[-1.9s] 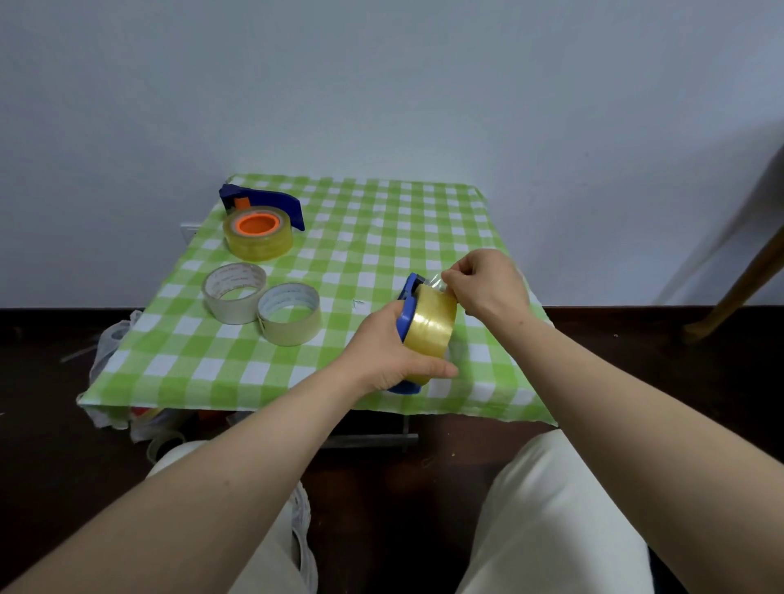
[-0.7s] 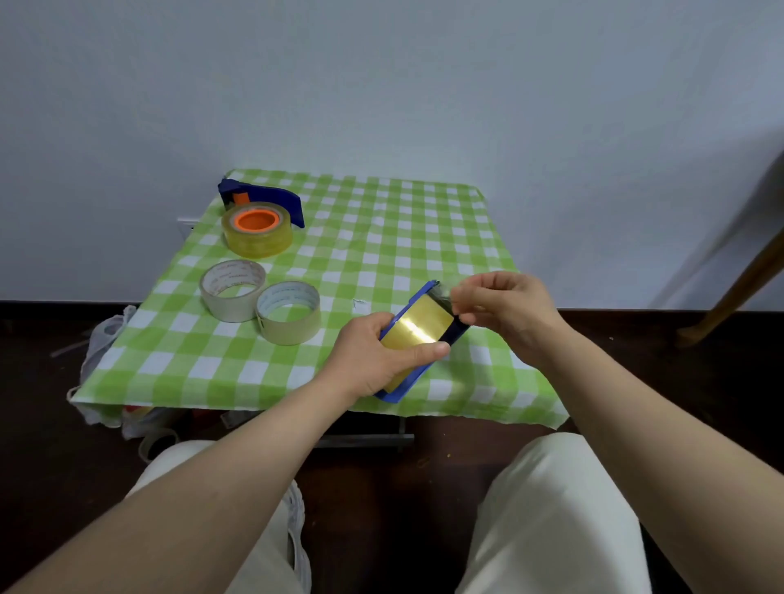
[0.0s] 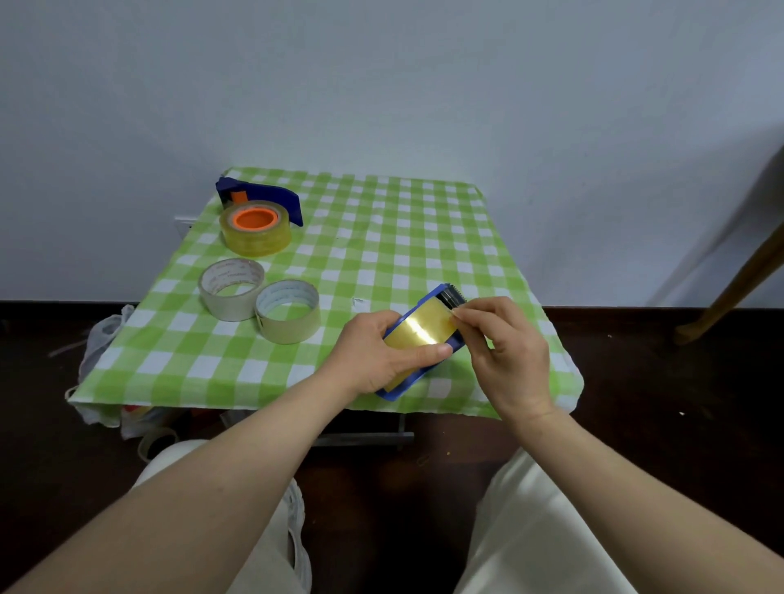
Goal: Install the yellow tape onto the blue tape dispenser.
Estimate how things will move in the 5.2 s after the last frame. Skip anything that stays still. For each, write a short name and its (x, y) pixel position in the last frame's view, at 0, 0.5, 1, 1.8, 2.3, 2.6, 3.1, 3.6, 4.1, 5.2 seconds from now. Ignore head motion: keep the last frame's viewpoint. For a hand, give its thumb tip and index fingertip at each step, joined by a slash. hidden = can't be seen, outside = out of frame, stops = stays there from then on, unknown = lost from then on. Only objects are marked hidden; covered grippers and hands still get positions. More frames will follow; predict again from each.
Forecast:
yellow tape roll: (418, 336) (421, 331) (414, 327) (422, 334) (424, 339) (421, 338) (419, 337) (415, 336) (419, 334) (398, 329)
left hand: (448, 351)/(426, 344) (453, 341)/(425, 339) (440, 342)/(422, 329) (449, 347)/(430, 331) (462, 355)/(428, 334) (457, 342)/(430, 333) (458, 333)/(430, 327) (452, 326)/(429, 331) (450, 353)/(422, 328) (382, 262)/(372, 307)
right hand: (462, 315)/(455, 312) (483, 265)/(475, 285) (463, 259)/(463, 275) (466, 321)/(469, 330) (467, 334)/(477, 342) (465, 318)/(473, 335) (469, 308)/(480, 324) (459, 278)/(465, 290) (469, 277)/(477, 293) (466, 263)/(473, 282)

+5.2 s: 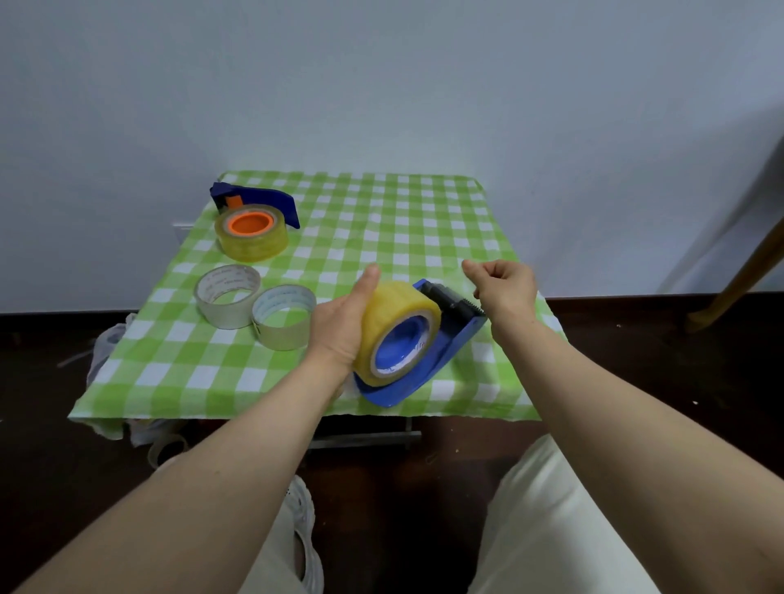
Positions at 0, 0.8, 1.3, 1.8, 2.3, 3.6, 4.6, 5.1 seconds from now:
yellow tape roll: (396, 332) (390, 311) (400, 303) (411, 321) (420, 320) (420, 320) (417, 318) (386, 275)
blue tape dispenser: (435, 340) (441, 319) (449, 289) (443, 285) (452, 289) (452, 286) (450, 282) (393, 224)
left hand: (377, 263)/(368, 310) (347, 257)/(347, 288) (361, 239)/(383, 280) (397, 269)/(397, 310) (408, 268)/(392, 315) (403, 267)/(388, 316) (397, 262)/(394, 305) (327, 245)/(372, 272)
right hand: (465, 260)/(472, 279) (446, 272)/(429, 283) (450, 245)/(433, 244) (468, 233)/(457, 233) (454, 216)/(448, 233) (462, 224)/(484, 266) (481, 212)/(458, 238) (399, 272)/(428, 248)

